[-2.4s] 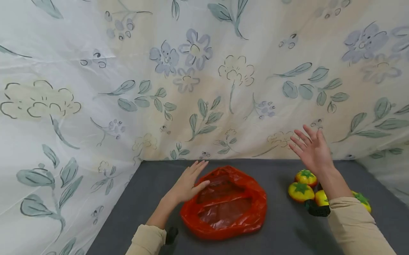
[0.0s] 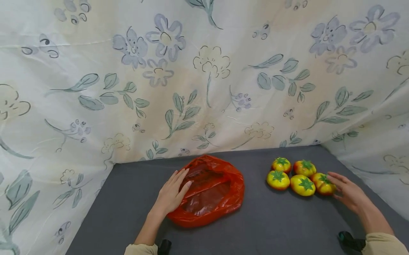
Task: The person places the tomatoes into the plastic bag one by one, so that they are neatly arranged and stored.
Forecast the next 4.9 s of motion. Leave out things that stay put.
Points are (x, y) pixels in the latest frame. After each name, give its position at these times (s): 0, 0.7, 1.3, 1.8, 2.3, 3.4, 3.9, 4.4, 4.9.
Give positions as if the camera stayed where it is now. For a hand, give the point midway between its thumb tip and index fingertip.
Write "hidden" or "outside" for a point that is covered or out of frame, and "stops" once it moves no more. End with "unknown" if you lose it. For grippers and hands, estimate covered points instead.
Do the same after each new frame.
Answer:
yellow-red tomato with green top: (323, 184) (324, 183) (330, 175) (321, 156) (293, 147) (240, 148) (231, 153) (225, 157) (220, 160)
right hand: (330, 170) (328, 178) (338, 168) (328, 152) (299, 144) (244, 145) (236, 151) (229, 155) (223, 160)

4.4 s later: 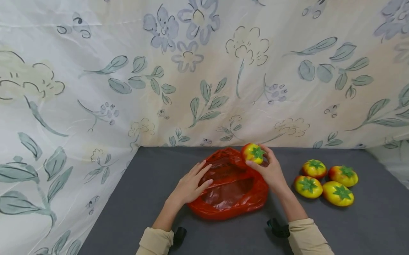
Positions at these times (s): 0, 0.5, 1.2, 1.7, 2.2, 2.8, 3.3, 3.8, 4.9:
yellow-red tomato with green top: (253, 154) (247, 158) (232, 166) (220, 170) (213, 172) (212, 174) stops
right hand: (256, 152) (248, 156) (234, 165) (221, 169) (212, 173) (212, 173) (219, 168) (247, 153) (322, 141)

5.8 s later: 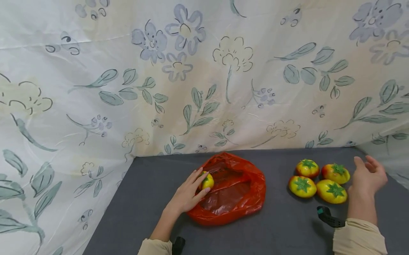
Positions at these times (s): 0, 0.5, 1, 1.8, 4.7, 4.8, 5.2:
yellow-red tomato with green top: (336, 174) (336, 174) (336, 174) (334, 172) hidden hidden (316, 150)
right hand: (364, 156) (361, 163) (355, 165) (348, 169) unknown

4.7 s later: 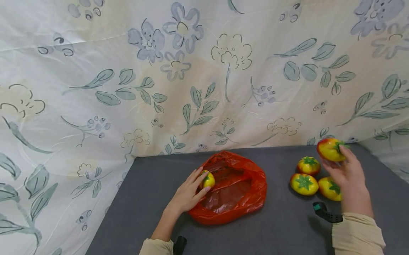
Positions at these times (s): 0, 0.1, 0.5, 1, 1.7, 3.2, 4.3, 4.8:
yellow-red tomato with green top: hidden hidden (316, 147) (290, 147) (266, 155) (225, 185) (207, 208) (204, 210)

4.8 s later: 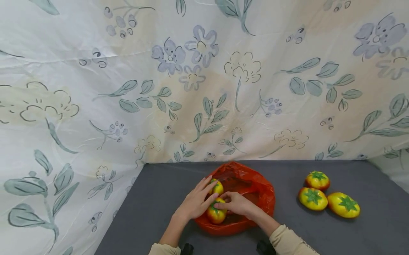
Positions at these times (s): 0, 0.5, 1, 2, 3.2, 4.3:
right hand: (218, 204) (220, 203) (237, 190) (319, 161) (356, 183) (343, 198)

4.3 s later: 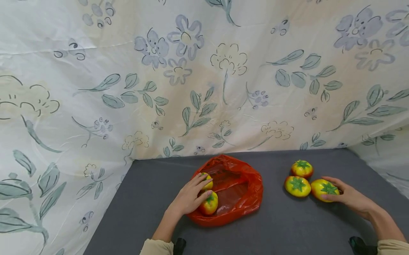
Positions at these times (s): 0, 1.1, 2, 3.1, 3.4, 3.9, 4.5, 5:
yellow-red tomato with green top: (325, 191) (324, 171) (285, 156) (255, 155) (249, 159) (240, 163) (233, 169) (226, 174)
right hand: (325, 185) (330, 169) (289, 152) (260, 152) (254, 155) (244, 161) (238, 167) (230, 172)

